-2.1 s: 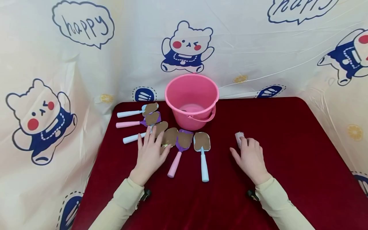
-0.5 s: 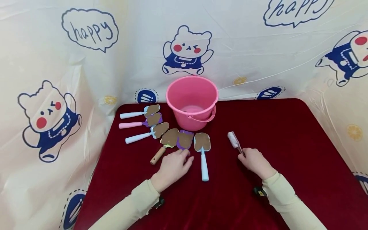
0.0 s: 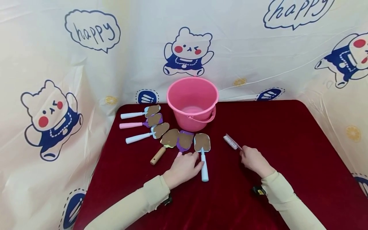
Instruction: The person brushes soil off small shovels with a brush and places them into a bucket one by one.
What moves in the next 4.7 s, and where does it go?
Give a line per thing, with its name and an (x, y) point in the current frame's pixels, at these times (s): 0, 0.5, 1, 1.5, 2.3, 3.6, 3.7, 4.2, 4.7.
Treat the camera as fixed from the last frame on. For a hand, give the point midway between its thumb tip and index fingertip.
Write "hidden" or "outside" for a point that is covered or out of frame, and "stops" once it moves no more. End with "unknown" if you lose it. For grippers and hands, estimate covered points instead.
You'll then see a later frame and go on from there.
pale pink scrubbing brush: (235, 144) (231, 144) (230, 142) (232, 144) (220, 145) (219, 143) stops
light blue square-bladed shovel: (203, 154) (203, 154) (201, 154) (201, 153) (205, 148) (205, 146) stops
flat brown patch of fake soil: (202, 142) (202, 142) (206, 143) (207, 144) (216, 136) (217, 133) stops
left hand: (194, 162) (199, 164) (193, 162) (195, 162) (197, 156) (199, 153) stops
right hand: (236, 155) (232, 149) (231, 148) (230, 152) (220, 153) (218, 150) stops

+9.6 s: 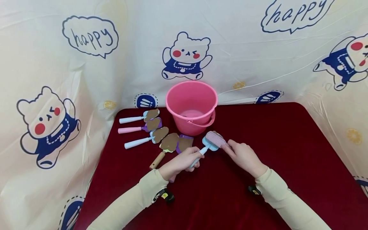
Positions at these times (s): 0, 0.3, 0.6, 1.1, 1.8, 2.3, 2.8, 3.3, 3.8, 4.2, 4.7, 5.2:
pale pink scrubbing brush: (221, 142) (219, 144) (222, 141) (223, 141) (224, 141) (223, 141) (219, 144) (227, 138) (228, 139) (221, 146) (230, 138) (227, 140)
right hand: (220, 150) (219, 151) (220, 149) (222, 149) (224, 150) (223, 150) (220, 152) (226, 148) (227, 148) (223, 152) (229, 146) (227, 148)

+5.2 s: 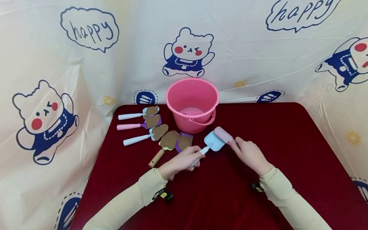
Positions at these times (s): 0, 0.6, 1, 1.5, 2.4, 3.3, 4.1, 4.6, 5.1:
pale pink scrubbing brush: (228, 139) (235, 135) (234, 136) (229, 145) (231, 143) (228, 146) (234, 141) (235, 139) (230, 144)

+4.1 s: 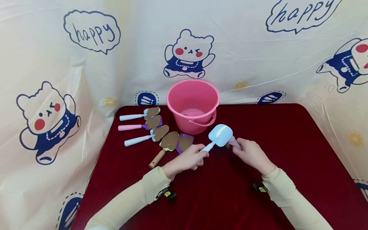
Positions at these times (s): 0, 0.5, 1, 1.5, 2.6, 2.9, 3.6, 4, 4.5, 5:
pale pink scrubbing brush: (234, 142) (235, 140) (230, 145) (227, 147) (227, 147) (234, 141) (231, 145) (233, 141) (229, 144) (227, 148)
right hand: (231, 150) (232, 148) (227, 151) (224, 152) (226, 152) (231, 148) (228, 151) (228, 148) (225, 150) (224, 153)

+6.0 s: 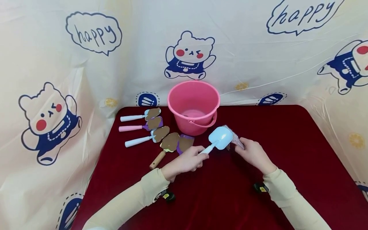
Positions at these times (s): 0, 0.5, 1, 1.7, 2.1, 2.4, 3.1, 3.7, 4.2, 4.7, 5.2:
pale pink scrubbing brush: (236, 140) (236, 143) (234, 147) (233, 149) (232, 149) (232, 149) (232, 150) (231, 150) (231, 150) (231, 147) (223, 147)
light blue square-bladed shovel: (211, 147) (191, 111) (184, 100) (179, 110) (199, 109) stops
purple square-bladed shovel with pink handle: (181, 153) (181, 153) (181, 153) (181, 153) (181, 153) (181, 153) (182, 157) (180, 156) (181, 158) (190, 157) (199, 154)
left hand: (202, 158) (182, 122) (173, 105) (173, 101) (165, 109) (168, 128) (174, 158) (171, 161) (175, 164) (184, 163) (194, 161)
right hand: (235, 148) (235, 153) (233, 156) (232, 158) (230, 158) (230, 157) (230, 158) (228, 158) (227, 160) (228, 154) (224, 151)

